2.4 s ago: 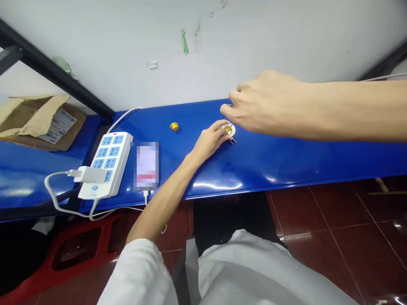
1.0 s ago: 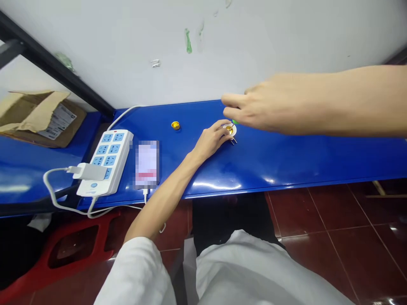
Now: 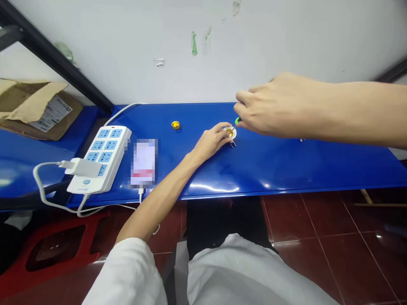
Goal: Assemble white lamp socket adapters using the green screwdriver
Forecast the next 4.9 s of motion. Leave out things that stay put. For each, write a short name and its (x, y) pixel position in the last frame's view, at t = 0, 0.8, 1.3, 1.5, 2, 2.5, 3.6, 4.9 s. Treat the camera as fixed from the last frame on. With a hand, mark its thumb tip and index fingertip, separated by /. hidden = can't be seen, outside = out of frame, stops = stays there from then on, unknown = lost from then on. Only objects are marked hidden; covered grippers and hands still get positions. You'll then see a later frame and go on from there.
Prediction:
right hand: (259, 115)/(256, 117) (263, 121)/(248, 118) (266, 115)/(247, 118) (254, 113)/(244, 112) (265, 112)/(249, 116) (269, 114)/(248, 117) unknown

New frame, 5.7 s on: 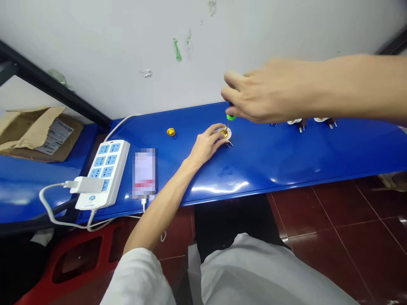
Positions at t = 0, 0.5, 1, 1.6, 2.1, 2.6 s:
green and black screwdriver: (230, 114) (227, 114) (233, 114) (237, 110) stops

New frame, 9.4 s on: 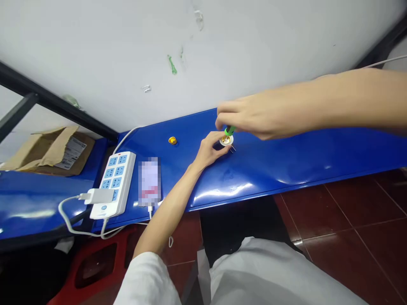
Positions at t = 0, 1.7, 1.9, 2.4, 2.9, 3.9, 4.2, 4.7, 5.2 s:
green and black screwdriver: (230, 129) (225, 133) (225, 129) (225, 128) (227, 126) (223, 128) (222, 128) (291, 67) (234, 136)
white lamp socket adapter with brown plug: (227, 141) (229, 140) (228, 140) (229, 138) (229, 138) (229, 138) (229, 139) (224, 139) (216, 130)
left hand: (229, 146)/(229, 135) (230, 145)/(229, 138) (230, 145)/(229, 138) (230, 143)/(229, 131) (231, 144)/(230, 133) (231, 144)/(230, 131) (231, 144)/(230, 132) (229, 145)/(226, 127) (221, 135)/(214, 122)
right hand: (248, 128)/(233, 130) (227, 123)/(226, 122) (206, 119)/(224, 122) (225, 121)/(228, 118) (243, 114)/(232, 122) unknown

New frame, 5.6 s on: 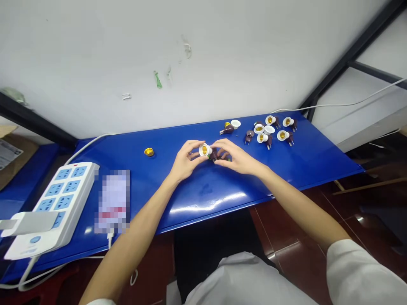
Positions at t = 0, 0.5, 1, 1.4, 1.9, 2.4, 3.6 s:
white lamp socket adapter with brown plug: (207, 151) (212, 153) (251, 119) (245, 123) stops
brown two-pin plug base: (228, 130) (228, 130) (228, 130) (228, 130) (229, 136) (222, 151) (223, 153)
left hand: (209, 158)/(206, 144) (214, 160)/(212, 145) (213, 165)/(217, 157) (204, 167)/(207, 148) (211, 169)/(215, 165) (204, 168)/(206, 165) (206, 148)/(206, 135)
right hand: (216, 163)/(210, 147) (216, 154)/(212, 149) (247, 118)/(252, 118) (239, 124)/(238, 119) (227, 139)/(224, 136) (221, 155)/(220, 153) (245, 129)/(241, 121)

